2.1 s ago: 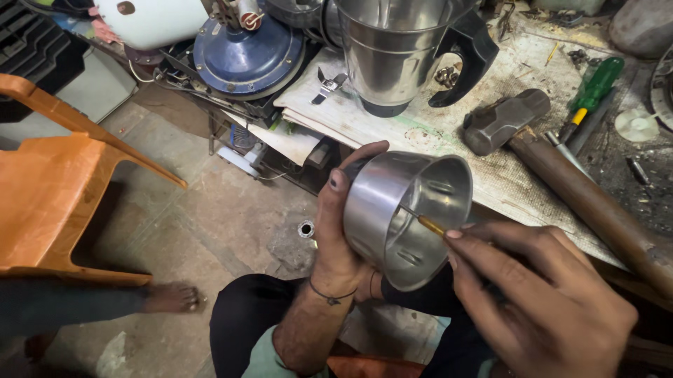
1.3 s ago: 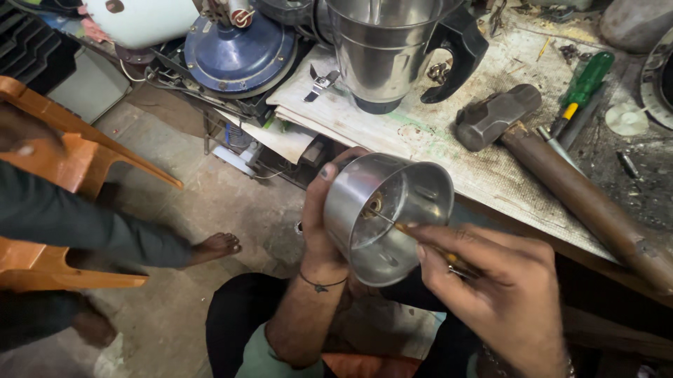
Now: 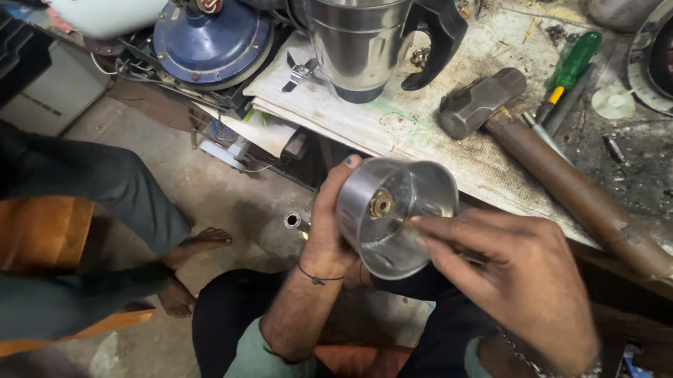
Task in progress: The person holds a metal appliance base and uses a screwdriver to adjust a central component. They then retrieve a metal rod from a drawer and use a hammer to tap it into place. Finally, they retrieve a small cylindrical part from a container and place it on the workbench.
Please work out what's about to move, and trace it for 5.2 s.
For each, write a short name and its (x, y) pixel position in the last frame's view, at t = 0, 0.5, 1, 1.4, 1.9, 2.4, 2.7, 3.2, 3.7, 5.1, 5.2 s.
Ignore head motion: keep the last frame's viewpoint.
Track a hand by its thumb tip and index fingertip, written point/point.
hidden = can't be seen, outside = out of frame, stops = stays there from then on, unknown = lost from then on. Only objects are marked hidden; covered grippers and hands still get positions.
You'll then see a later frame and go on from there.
small steel mixer jar with black base: (396, 217) (396, 209) (387, 201) (397, 205) (395, 202) (421, 192) (480, 160) (511, 137) (470, 164) (473, 177) (475, 182)
amber-handled screwdriver: (442, 240) (446, 233) (440, 220) (445, 223) (466, 220) (509, 215) (550, 199) (578, 166) (521, 186) (615, 171) (614, 172)
left hand: (347, 157)/(381, 165) (350, 161)/(375, 164) (338, 154)/(366, 152) (348, 157)/(375, 157) (359, 166)/(375, 158) (390, 155)/(398, 140) (429, 90)/(458, 85) (473, 56)/(507, 68) (429, 97)/(461, 105) (421, 97)/(478, 110) (424, 100)/(474, 115)
right hand: (428, 252)/(416, 222) (434, 243)/(426, 219) (429, 222)/(425, 201) (434, 230)/(430, 203) (449, 227)/(446, 209) (488, 220)/(482, 194) (530, 204)/(525, 172) (566, 163)/(575, 139) (517, 199)/(522, 175) (595, 190)/(618, 147) (592, 189)/(613, 145)

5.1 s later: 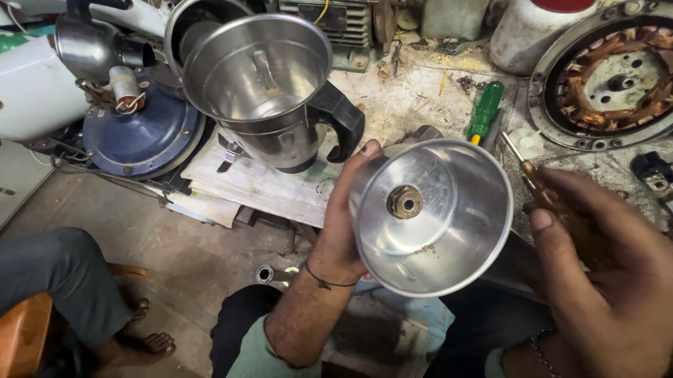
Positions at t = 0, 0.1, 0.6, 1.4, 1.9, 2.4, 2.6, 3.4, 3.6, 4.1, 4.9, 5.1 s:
small steel mixer jar with black base: (429, 216) (432, 220) (432, 223) (426, 211) (430, 221) (442, 227) (422, 208) (423, 201) (417, 201) (417, 209) (419, 214) (419, 214)
amber-handled screwdriver: (552, 202) (551, 201) (557, 193) (538, 266) (486, 262) (513, 267) (560, 220) (566, 202) (558, 201) (483, 259) (463, 264) (463, 266)
left hand: (366, 146)/(422, 150) (370, 148)/(420, 154) (372, 146)/(434, 154) (366, 143)/(418, 145) (387, 158)/(413, 142) (409, 195)/(397, 132) (463, 254)/(380, 126) (471, 255)/(467, 188) (463, 244)/(449, 165) (478, 255)/(446, 153) (457, 236)/(424, 145) (453, 234)/(424, 150)
right hand: (537, 222)/(550, 177) (535, 220)/(546, 174) (543, 212)/(552, 167) (514, 285)/(526, 242) (470, 267)/(481, 231) (487, 258)/(492, 227) (556, 232)/(559, 199) (560, 224)/(566, 191) (551, 222)/(552, 183) (479, 270)/(474, 234) (465, 280)/(462, 243) (464, 284)/(462, 247)

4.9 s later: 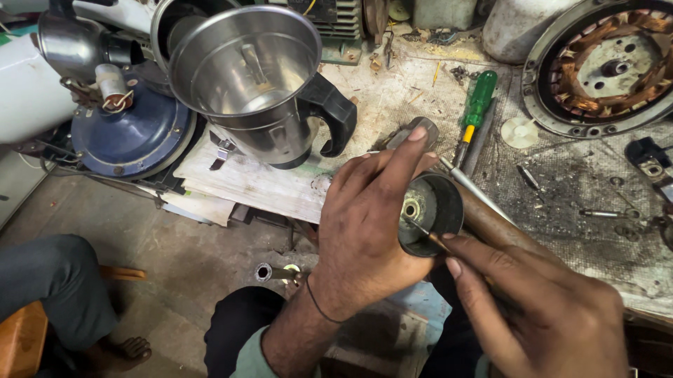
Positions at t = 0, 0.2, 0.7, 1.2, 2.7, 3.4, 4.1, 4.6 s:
amber-handled screwdriver: (457, 255) (457, 257) (449, 253) (458, 258) (469, 256) (471, 249) (458, 243) (454, 266)
left hand: (451, 227)/(414, 136) (447, 226)/(415, 142) (447, 228)/(413, 136) (449, 228)/(418, 141) (462, 237)/(436, 143) (468, 240)/(441, 139) (453, 238)/(437, 152) (458, 250)/(435, 156)
right hand: (459, 272)/(456, 234) (459, 276)/(456, 239) (453, 275)/(445, 234) (458, 277)/(457, 239) (474, 272)/(474, 234) (479, 265)/(473, 233) (457, 258)/(454, 228) (456, 286)/(448, 248)

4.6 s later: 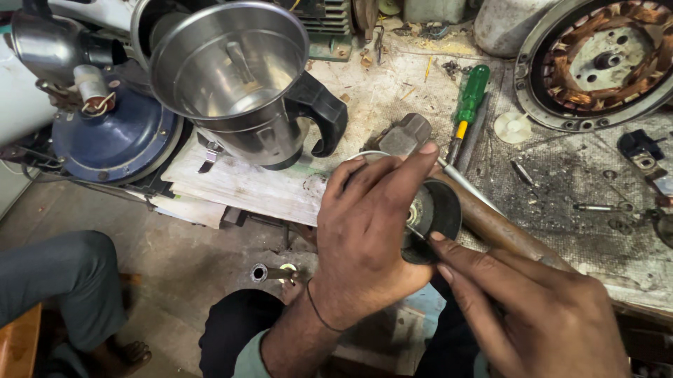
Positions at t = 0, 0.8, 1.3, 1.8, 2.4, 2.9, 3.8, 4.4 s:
small steel mixer jar with black base: (410, 208) (410, 209) (409, 209) (411, 210) (412, 211) (405, 211) (397, 201) (397, 202)
amber-handled screwdriver: (447, 260) (448, 252) (444, 255) (448, 252) (447, 257) (454, 249) (451, 233) (444, 250)
left hand: (450, 245)/(424, 152) (457, 242)/(425, 146) (442, 237)/(425, 146) (454, 236)/(425, 147) (445, 235)/(426, 152) (428, 269)/(416, 143) (439, 221)/(414, 177) (443, 221)/(424, 174)
right hand: (448, 281)/(440, 243) (454, 273)/(451, 237) (445, 275)/(439, 238) (453, 277)/(456, 238) (447, 273)/(447, 238) (454, 262)/(452, 224) (442, 246)/(442, 206) (447, 267)/(442, 231)

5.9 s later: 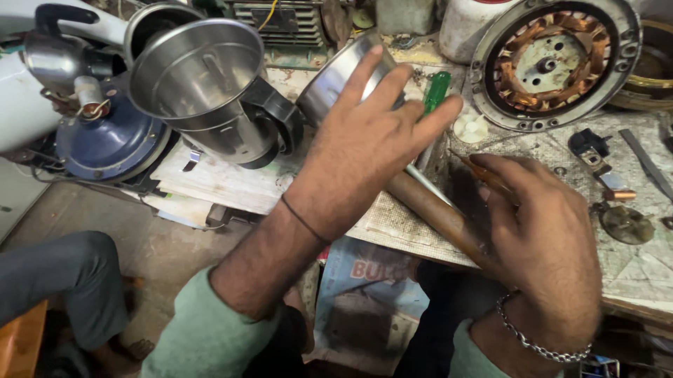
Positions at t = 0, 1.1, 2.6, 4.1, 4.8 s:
small steel mixer jar with black base: (347, 86) (290, 184) (285, 216) (227, 241) (279, 263)
silver metal rod: (427, 185) (427, 185) (427, 185) hidden (323, 249)
left hand: (400, 144)/(456, 99) (222, 197)/(259, 160) (278, 277)/(252, 254) (227, 280)/(211, 264) (287, 289)/(273, 283)
right hand: (489, 195)/(482, 160) (353, 312)/(397, 167) (403, 209)/(400, 168) (438, 173)/(438, 162) (349, 261)/(334, 236)

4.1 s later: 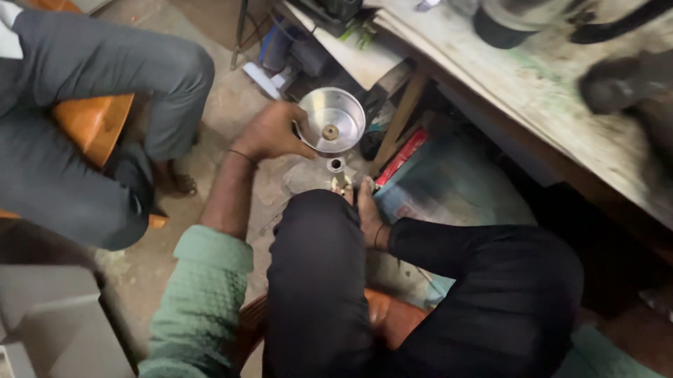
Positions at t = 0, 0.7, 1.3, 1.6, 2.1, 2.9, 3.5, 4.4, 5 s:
small steel mixer jar with black base: (329, 122) (342, 170) (343, 163) stops
silver metal rod: hidden (443, 172) (410, 175) (536, 165) outside outside outside outside outside
left hand: (312, 158)/(302, 135) (338, 196)/(328, 185) (371, 182)/(386, 153) (477, 178)/(499, 157) outside outside outside outside outside
right hand: (637, 154)/(643, 142) (456, 198)/(452, 167) (418, 187)/(424, 168) (532, 182)/(550, 165) outside outside outside outside outside

